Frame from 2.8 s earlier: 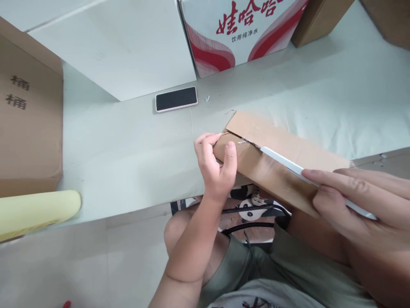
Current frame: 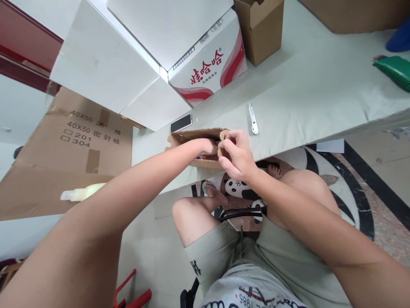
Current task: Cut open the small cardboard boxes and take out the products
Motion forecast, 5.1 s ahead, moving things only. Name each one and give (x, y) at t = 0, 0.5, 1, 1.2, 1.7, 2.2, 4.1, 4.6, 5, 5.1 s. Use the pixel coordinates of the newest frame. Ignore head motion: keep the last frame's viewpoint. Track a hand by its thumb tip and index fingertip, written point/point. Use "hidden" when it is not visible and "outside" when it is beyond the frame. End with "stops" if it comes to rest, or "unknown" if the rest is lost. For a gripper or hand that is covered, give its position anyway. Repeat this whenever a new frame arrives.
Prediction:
small brown cardboard box: (199, 147) (199, 147) (211, 142) (205, 134) (191, 128) (191, 128) (208, 125) (278, 50) (260, 39) (257, 29)
pink product box: hidden hidden (175, 133) (135, 120) (151, 181) (144, 61) (206, 68) (206, 68) hidden hidden
left hand: (225, 149)/(221, 149) (221, 152)/(219, 144) (162, 135)/(159, 110) (109, 113)/(136, 105) (131, 161)/(163, 166) (135, 60)/(156, 73) (184, 134)/(191, 131) (179, 140)/(185, 136) (178, 138)/(187, 139) (176, 138)/(185, 139)
right hand: (219, 157)/(219, 154) (209, 171)/(218, 128) (213, 163)/(213, 126) (213, 156)/(221, 118) (190, 210)/(182, 159) (140, 56)/(156, 71) unknown

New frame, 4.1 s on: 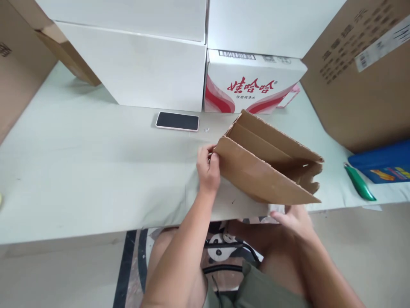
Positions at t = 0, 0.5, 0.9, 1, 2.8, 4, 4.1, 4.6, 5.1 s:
white utility knife: (273, 166) (273, 166) (273, 166) (273, 166) hidden (299, 162) (305, 163) (370, 189) (377, 246)
small brown cardboard box: (268, 163) (341, 130) (307, 105) (306, 96) hidden (315, 115) stops
small brown cardboard box: (70, 56) (70, 56) (70, 56) (70, 56) (68, 67) (242, 173) (245, 174) (256, 185) (259, 190)
left hand: (213, 150)/(216, 148) (203, 156)/(209, 153) (201, 153)/(211, 159) (197, 151)/(206, 157) (70, 170)/(94, 170) (212, 155)/(204, 144) (214, 156)/(207, 144) (219, 170)/(206, 158) (226, 176)/(214, 162)

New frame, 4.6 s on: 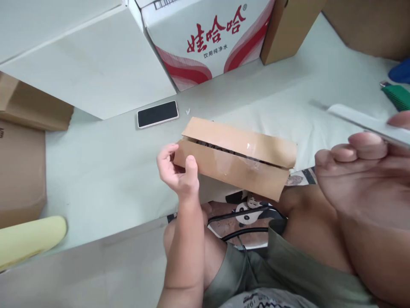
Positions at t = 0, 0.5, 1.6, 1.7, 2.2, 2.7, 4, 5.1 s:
white utility knife: (368, 125) (352, 209) (361, 197) (351, 192) (352, 199) (367, 166) (297, 120) (297, 120)
small brown cardboard box: (236, 159) (240, 189) (250, 165) (251, 163) (252, 165) (255, 162) (262, 174) (303, 188)
white Su-per Meal box: hidden hidden hidden hidden hidden (237, 142) (237, 142) (258, 141)
left hand: (191, 157)/(177, 148) (196, 161)/(184, 150) (199, 163)/(188, 148) (200, 164)/(193, 153) (204, 167)/(194, 158) (203, 168)/(193, 151) (165, 185)/(179, 173) (254, 204)/(245, 116)
right hand: (397, 173)/(386, 129) (352, 225)/(313, 194) (312, 179)/(299, 171) (306, 177)/(291, 169) (301, 182)/(288, 178) (401, 159)/(344, 163) unknown

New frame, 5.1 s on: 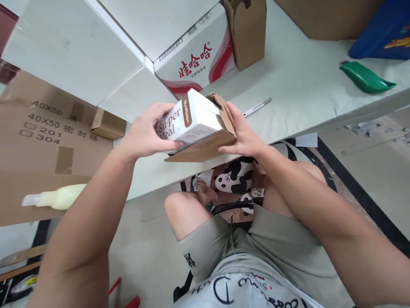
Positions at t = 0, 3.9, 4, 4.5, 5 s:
small brown cardboard box: (205, 141) hidden (183, 68) (183, 68) hidden
left hand: (181, 150)/(179, 110) (171, 131)/(182, 130) (169, 130)/(181, 129) (157, 138)/(165, 136) (147, 152)/(150, 156)

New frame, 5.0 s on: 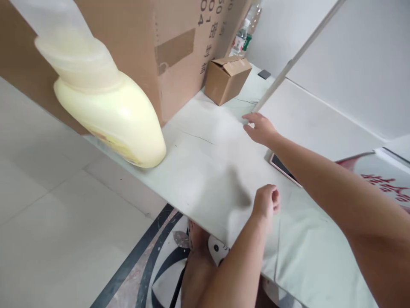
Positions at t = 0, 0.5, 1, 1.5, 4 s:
small brown cardboard box: (227, 79) (224, 76) (228, 79) (233, 94) outside
left hand: (278, 187)/(276, 195) (257, 169)/(254, 181) (248, 168)/(245, 182) (241, 164)/(240, 174) (406, 306)/(380, 273)
right hand: (243, 128)/(240, 119) (218, 77)/(229, 71) (218, 83)/(229, 72) (245, 108)/(243, 97) outside

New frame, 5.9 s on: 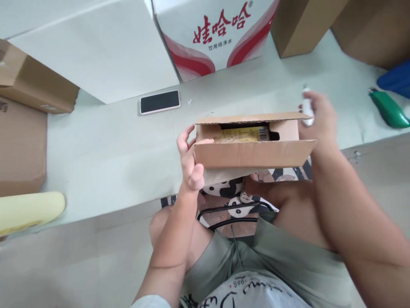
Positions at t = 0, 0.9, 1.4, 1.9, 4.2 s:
white utility knife: (307, 106) (278, 118) stops
small brown cardboard box: (251, 142) (233, 146) (227, 151) (226, 151) (226, 87)
yellow snack box: (242, 134) (242, 134) (242, 134) (230, 123) (314, 60)
left hand: (201, 170)/(211, 144) (176, 174)/(182, 149) (214, 155)/(213, 153) (212, 137)/(216, 117) (182, 120)/(185, 123)

